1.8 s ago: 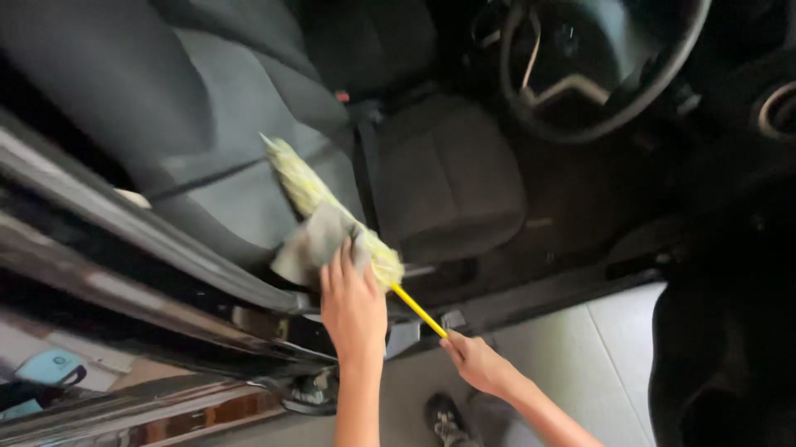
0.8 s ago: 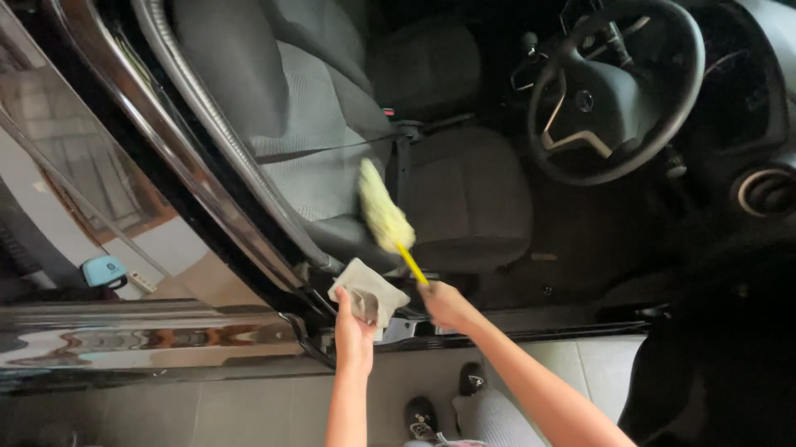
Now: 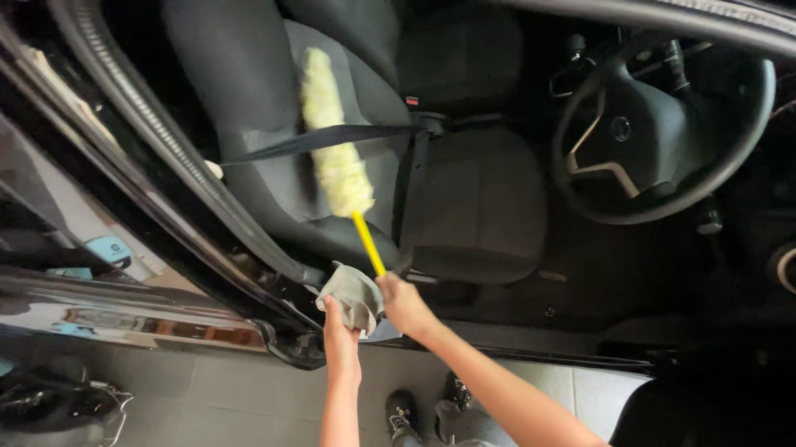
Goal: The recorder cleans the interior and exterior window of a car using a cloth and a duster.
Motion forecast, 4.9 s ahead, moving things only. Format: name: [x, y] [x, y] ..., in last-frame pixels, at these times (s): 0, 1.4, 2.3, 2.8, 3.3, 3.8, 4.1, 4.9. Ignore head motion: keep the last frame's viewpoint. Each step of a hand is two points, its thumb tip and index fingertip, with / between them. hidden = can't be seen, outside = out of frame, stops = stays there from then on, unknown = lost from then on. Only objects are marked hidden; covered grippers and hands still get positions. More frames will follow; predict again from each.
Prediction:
yellow fluffy duster: [343, 176] [457, 276] [524, 244] [458, 303] [423, 246] [480, 229] [456, 264] [595, 190]
light gray cloth: [353, 297] [367, 294] [356, 272] [332, 235] [356, 242] [353, 240] [357, 241] [393, 275]
left hand: [325, 300]/[343, 289] [341, 295]/[350, 289] [335, 268]/[348, 266] [325, 221]/[328, 228] [356, 242]/[345, 239] [353, 242]/[342, 241] [354, 247]/[343, 241] [376, 264]/[381, 275]
right hand: [382, 276]/[383, 283] [524, 329]/[532, 329] [525, 297]/[532, 303] [507, 378]/[515, 379] [442, 310]/[446, 318] [473, 296]/[477, 302] [499, 327]/[505, 333] [603, 317]/[599, 324]

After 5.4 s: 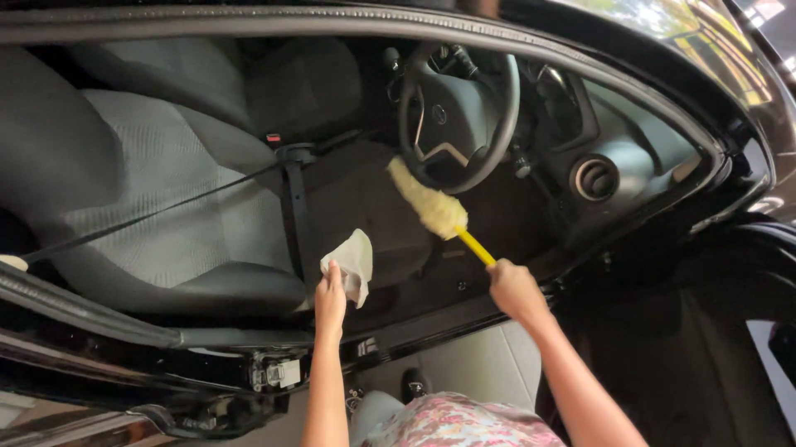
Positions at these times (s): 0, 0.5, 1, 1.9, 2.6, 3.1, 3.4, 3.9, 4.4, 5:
yellow fluffy duster: [440, 212] [489, 134] [513, 104] [519, 164] [525, 173] [517, 167] [535, 144] [537, 155] [536, 157] [569, 144]
light gray cloth: [352, 264] [361, 272] [351, 276] [349, 277] [360, 274] [367, 276] [366, 276] [375, 259] [392, 243] [379, 256]
left hand: [332, 263]/[344, 270] [345, 266]/[355, 275] [337, 271]/[346, 274] [331, 271]/[339, 275] [338, 272]/[348, 279] [345, 272]/[353, 277] [351, 266]/[362, 275] [363, 247]/[374, 258] [376, 229]/[389, 239] [359, 246]/[370, 250]
right hand: [493, 265]/[499, 274] [527, 230]/[527, 238] [536, 198]/[536, 204] [541, 252]/[541, 260] [562, 268]/[561, 271] [542, 254]/[545, 261] [563, 218]/[565, 225] [564, 233]/[563, 237] [562, 237]/[562, 243] [579, 261]/[571, 273]

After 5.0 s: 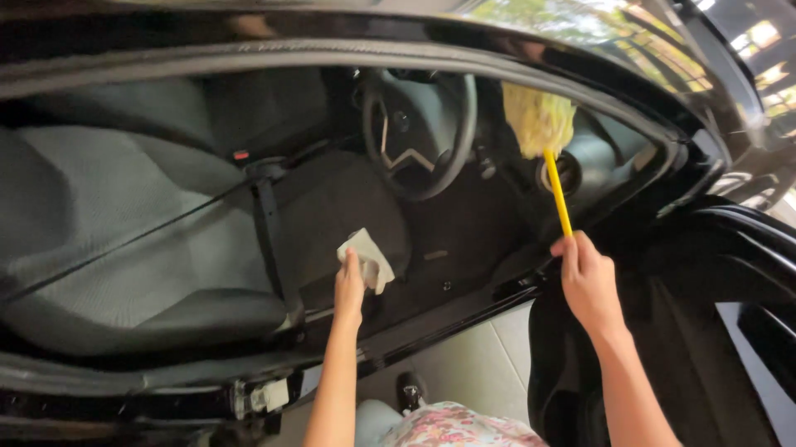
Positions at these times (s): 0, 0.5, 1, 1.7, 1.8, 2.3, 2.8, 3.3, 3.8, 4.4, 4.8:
yellow fluffy duster: [542, 127] [394, 193] [416, 140] [419, 159] [409, 207] [447, 134] [462, 194] [375, 200] [392, 169] [389, 149] [448, 85]
light gray cloth: [369, 260] [337, 283] [356, 265] [356, 268] [354, 266] [347, 245] [342, 236] [353, 220] [335, 210] [329, 216] [331, 223]
left hand: [348, 252]/[360, 254] [317, 281]/[332, 281] [334, 264]/[346, 267] [337, 265]/[349, 266] [333, 265]/[349, 265] [326, 237]/[343, 246] [324, 222]/[342, 235] [336, 209]/[354, 218] [313, 197]/[324, 201] [308, 203]/[317, 206] [308, 210]/[323, 215]
right hand: [566, 239]/[559, 252] [464, 245]/[454, 229] [489, 210]/[484, 194] [493, 231]/[487, 216] [484, 252]/[476, 239] [499, 225]/[493, 214] [507, 256]/[509, 244] [440, 271]/[437, 256] [443, 244]/[441, 225] [439, 229]/[438, 217] [464, 173]/[468, 158]

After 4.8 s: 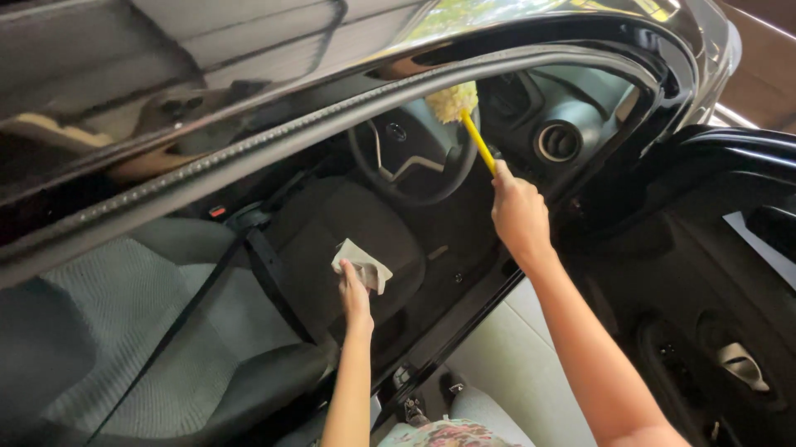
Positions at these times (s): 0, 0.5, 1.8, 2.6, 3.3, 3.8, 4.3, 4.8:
yellow fluffy duster: [456, 104] [461, 214] [463, 110] [486, 133] [533, 141] [561, 107] [613, 82] [602, 76]
light gray cloth: [364, 267] [364, 271] [404, 170] [409, 162] [409, 158] [405, 158] stops
left hand: [341, 263]/[352, 261] [343, 265]/[354, 264] [436, 146]/[419, 138] [446, 143]/[424, 144] [446, 139]/[421, 136] [439, 140]/[415, 137] [441, 141]/[419, 140] [441, 135]/[418, 129]
right hand: [498, 182]/[496, 167] [529, 247]/[517, 232] [504, 164]/[499, 155] [539, 207]/[538, 200] [608, 222]/[600, 210] [655, 197]/[651, 177] [626, 153]/[622, 148] [614, 133]/[613, 127]

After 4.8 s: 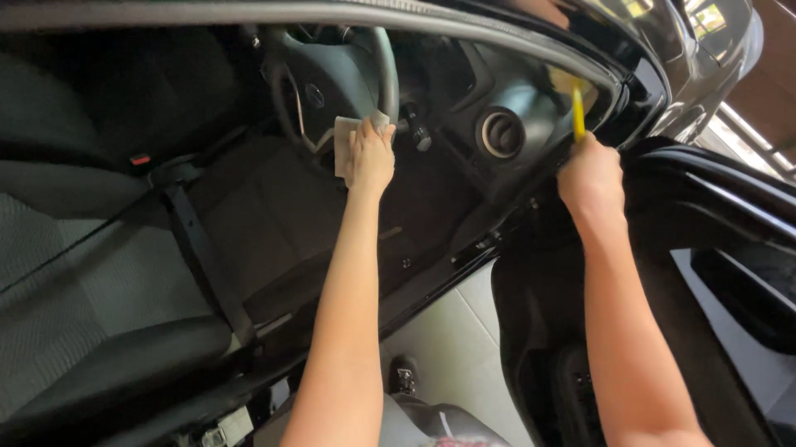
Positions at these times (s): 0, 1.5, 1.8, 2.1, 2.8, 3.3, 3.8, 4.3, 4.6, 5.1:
yellow fluffy duster: [575, 87] [515, 33] [482, 27] [469, 39] [527, 112] [546, 144] [515, 176] [463, 217] [491, 205] [349, 239]
light gray cloth: [350, 143] [348, 130] [345, 129] [345, 129] [350, 131] [346, 133] [352, 156] [365, 277] [335, 309] [324, 323]
left hand: [393, 127]/[371, 116] [396, 113]/[376, 106] [395, 114]/[375, 107] [394, 114]/[373, 105] [395, 115]/[375, 107] [393, 116]/[373, 109] [380, 161]/[375, 139] [340, 273]/[344, 271] [309, 303]/[321, 296] [298, 320]/[315, 309]
right hand: [577, 155]/[578, 148] [543, 71]/[544, 71] [519, 85]/[518, 72] [497, 140]/[501, 130] [518, 231]/[522, 223] [531, 263]/[542, 253] [514, 307]/[525, 292] [447, 349]/[451, 340] [470, 357]/[471, 346] [416, 335]/[416, 322]

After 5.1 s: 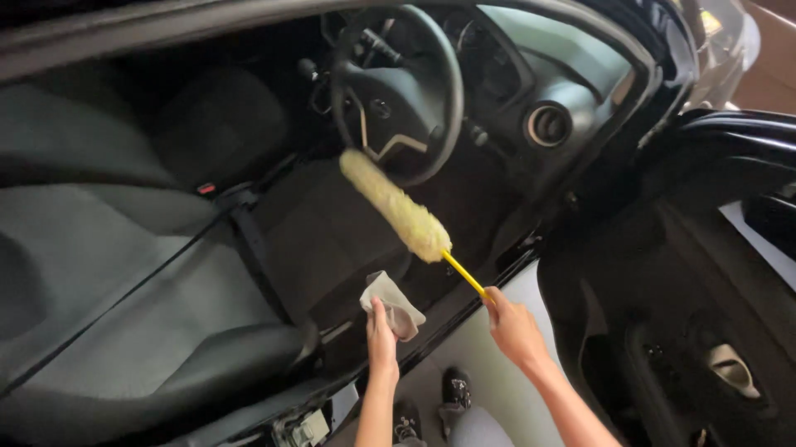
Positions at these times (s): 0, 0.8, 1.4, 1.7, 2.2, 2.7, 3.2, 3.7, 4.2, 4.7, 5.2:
yellow fluffy duster: [415, 223] [396, 215] [369, 188] [338, 248] [313, 258] [344, 224] [342, 260] [168, 288] [139, 281] [216, 278] [209, 292]
light gray cloth: [394, 307] [377, 301] [291, 287] [284, 295] [268, 309] [268, 314] [235, 336] [239, 337] [205, 332] [183, 343] [174, 353]
left hand: [374, 303]/[382, 297] [359, 302]/[360, 301] [266, 293]/[262, 290] [250, 299]/[243, 297] [238, 307]/[236, 306] [239, 310]/[236, 307] [196, 342]/[173, 346] [203, 345]/[178, 346] [188, 339]/[179, 338] [144, 355]/[141, 355] [143, 364]/[143, 370]
right hand: [488, 305]/[486, 295] [458, 246]/[456, 245] [425, 230]/[428, 231] [407, 264]/[408, 262] [377, 288]/[378, 282] [391, 288]/[392, 285] [410, 305]/[409, 299] [285, 337]/[286, 337] [237, 336]/[242, 333] [266, 332]/[273, 345] [285, 352]/[287, 351]

